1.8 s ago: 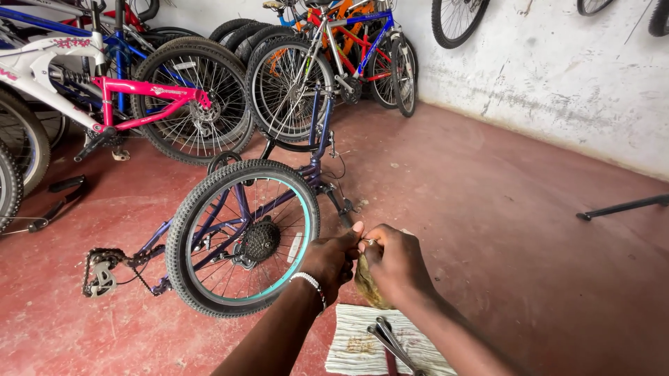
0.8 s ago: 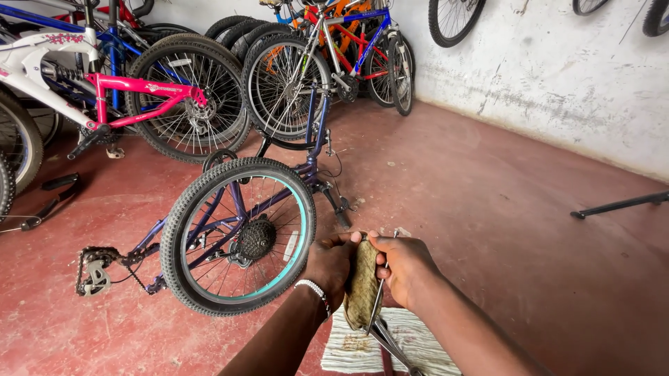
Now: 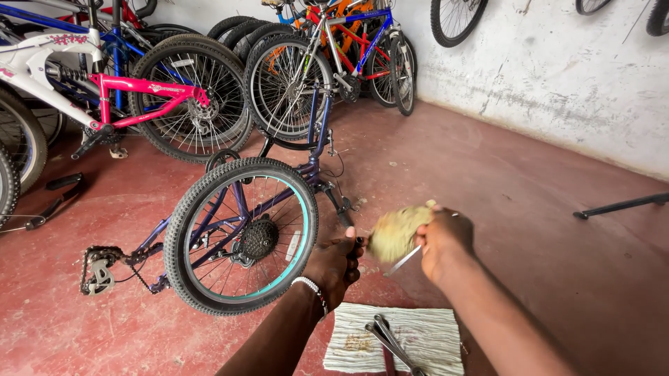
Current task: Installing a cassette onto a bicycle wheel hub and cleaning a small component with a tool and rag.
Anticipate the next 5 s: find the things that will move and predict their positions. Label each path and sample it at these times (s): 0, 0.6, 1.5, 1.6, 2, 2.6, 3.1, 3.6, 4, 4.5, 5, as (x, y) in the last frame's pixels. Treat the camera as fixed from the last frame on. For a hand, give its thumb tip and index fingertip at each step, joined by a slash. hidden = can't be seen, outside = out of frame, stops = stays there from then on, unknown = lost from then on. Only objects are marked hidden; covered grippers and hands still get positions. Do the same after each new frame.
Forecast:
dirty yellowish rag: (397, 232) (396, 213) (384, 212) (405, 207) (410, 216) (414, 261) (406, 289) (392, 296) (371, 306) (375, 295) (379, 276)
metal quick-release skewer with black nut: (403, 260) (401, 236) (394, 235) (400, 237) (406, 241) (348, 240) (367, 220) (333, 231) (331, 235) (336, 227) (350, 216)
left hand: (350, 229)/(364, 243) (371, 236)/(368, 256) (370, 236)/(366, 252) (368, 237)/(365, 251) (370, 236)/(370, 243) (327, 229)/(331, 227) (341, 225)/(348, 224) (326, 225)/(335, 223) (319, 218)/(331, 215) (331, 221)/(342, 218) (377, 239)/(372, 245)
right hand: (437, 214)/(431, 209) (446, 201)/(440, 205) (422, 185)/(421, 188) (437, 179)/(436, 181) (443, 181)/(439, 183) (411, 209)/(408, 222) (387, 218)/(383, 227) (358, 238)/(365, 235) (341, 244)/(362, 238) (379, 231)/(373, 231) (385, 212)/(381, 202)

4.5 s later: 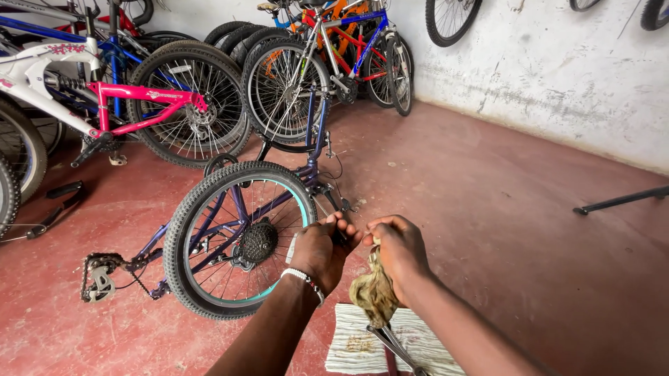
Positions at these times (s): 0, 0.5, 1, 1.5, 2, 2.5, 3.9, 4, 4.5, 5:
dirty yellowish rag: (373, 290) (377, 271) (371, 261) (382, 270) (371, 261) (384, 266) (400, 293) (398, 291) (396, 289) (394, 281)
metal quick-release skewer with black nut: (334, 225) (348, 213) (324, 218) (343, 210) (332, 214) (345, 210) (360, 257) (355, 265) (333, 237) (334, 224)
left hand: (330, 218)/(341, 215) (375, 235)/(370, 241) (359, 225)/(352, 235) (367, 233)/(371, 237) (354, 228)/(363, 229) (369, 232)/(373, 241) (362, 254)/(362, 273) (365, 257)/(367, 270) (308, 224)/(314, 225) (304, 219)/(311, 218)
right hand: (377, 227)/(371, 228) (382, 209)/(379, 199) (366, 229)/(354, 223) (378, 215)/(378, 226) (366, 232)/(366, 223) (389, 213)/(391, 240) (387, 246)/(381, 246) (383, 240)/(376, 240) (372, 241)/(369, 234) (369, 233)/(368, 222)

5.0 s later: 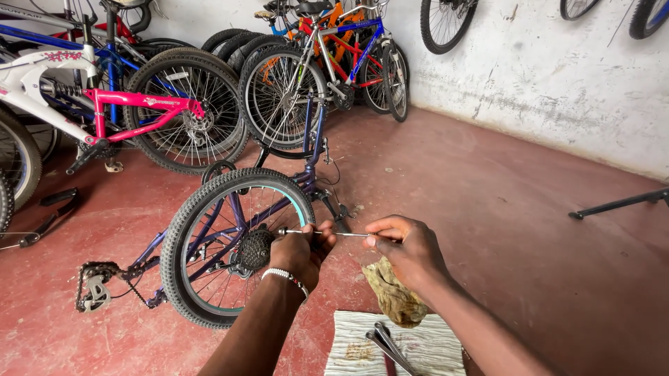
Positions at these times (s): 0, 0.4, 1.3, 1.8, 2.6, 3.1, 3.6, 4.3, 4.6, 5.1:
dirty yellowish rag: (394, 292) (391, 290) (404, 288) (405, 284) (378, 303) (387, 288) (357, 270) (374, 279) (361, 265) (365, 270)
metal quick-release skewer with black nut: (332, 234) (338, 235) (363, 254) (360, 273) (323, 235) (351, 250) (346, 252) (340, 254) (318, 248) hidden
left hand: (301, 229)/(308, 227) (317, 229)/(326, 228) (340, 266)/(340, 268) (348, 242)/(359, 246) (335, 233)/(344, 235) (379, 236)/(391, 264) (351, 248)/(367, 250) (376, 250)/(375, 256) (365, 236)/(363, 246) (355, 236)/(372, 246)
right hand: (368, 243)/(366, 231) (364, 239)/(363, 230) (382, 227)/(381, 232) (376, 228)/(370, 222) (352, 249)/(351, 246) (398, 229)/(398, 231) (354, 245)/(352, 241) (379, 233)/(376, 249) (367, 236)/(357, 233) (362, 237)/(369, 252)

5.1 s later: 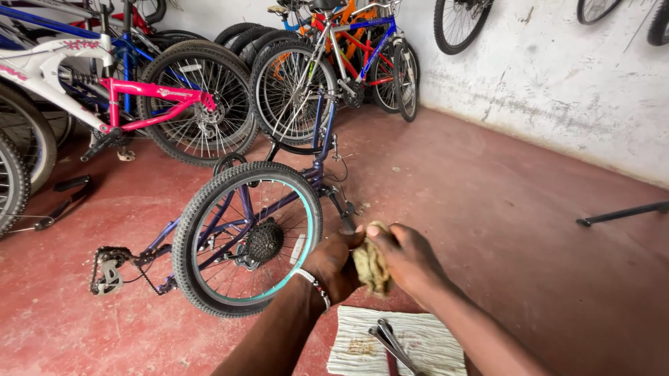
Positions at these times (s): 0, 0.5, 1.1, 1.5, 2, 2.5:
dirty yellowish rag: (372, 263) (362, 240) (369, 254) (368, 246) (367, 274) (386, 279)
left hand: (363, 230)/(379, 240) (348, 226)/(375, 226) (340, 230)/(372, 228) (347, 233)/(375, 234) (344, 240)/(351, 250) (329, 230)/(325, 254)
right hand: (371, 230)/(377, 246) (363, 252)/(367, 235) (371, 257)/(376, 260) (376, 248)/(377, 255) (369, 240)/(378, 250) (372, 255)/(387, 243)

